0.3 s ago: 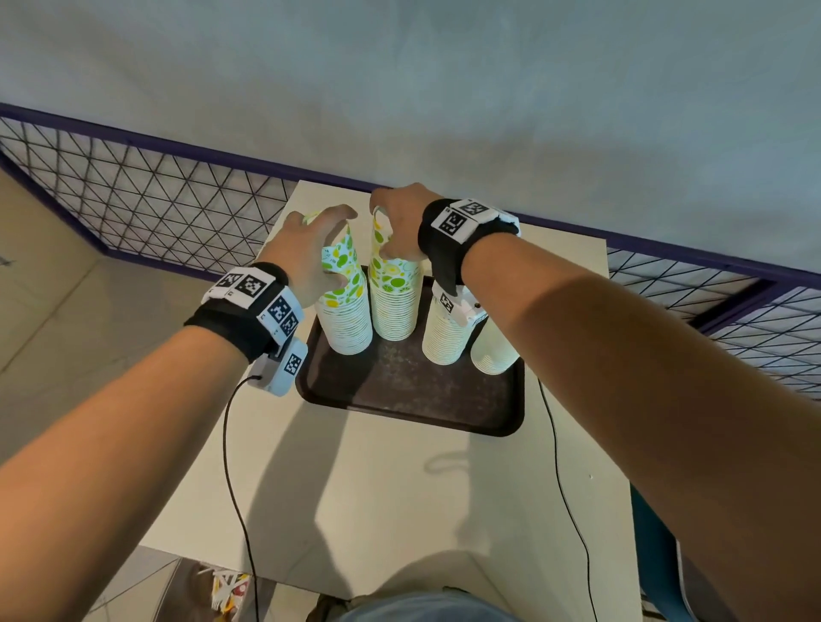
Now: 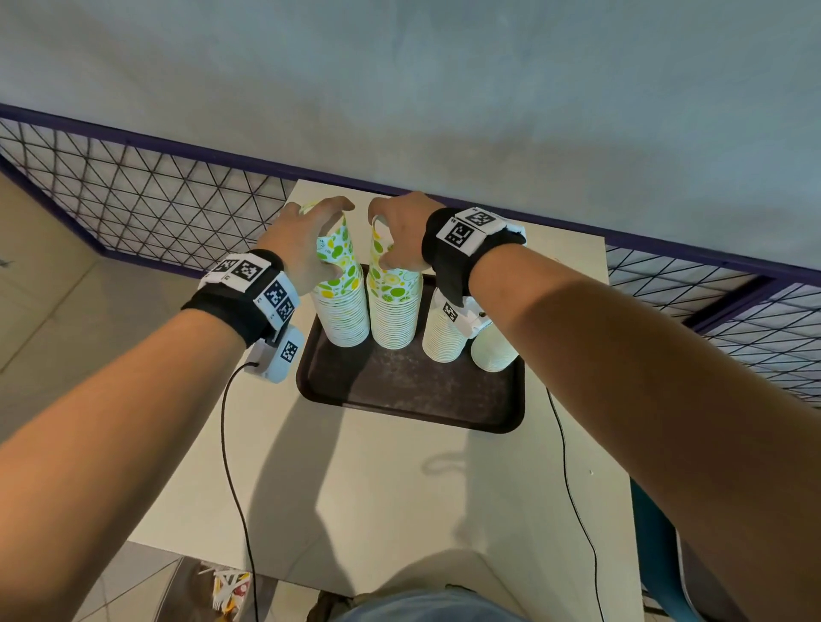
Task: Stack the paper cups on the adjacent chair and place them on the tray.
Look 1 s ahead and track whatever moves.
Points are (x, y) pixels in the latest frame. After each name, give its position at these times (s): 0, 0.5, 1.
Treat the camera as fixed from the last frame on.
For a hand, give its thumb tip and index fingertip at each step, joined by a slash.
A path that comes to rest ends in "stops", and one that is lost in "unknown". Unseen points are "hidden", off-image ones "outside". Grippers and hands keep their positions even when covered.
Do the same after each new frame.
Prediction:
left hand: (335, 271)/(346, 207) (328, 271)/(342, 207) (333, 275)/(345, 191)

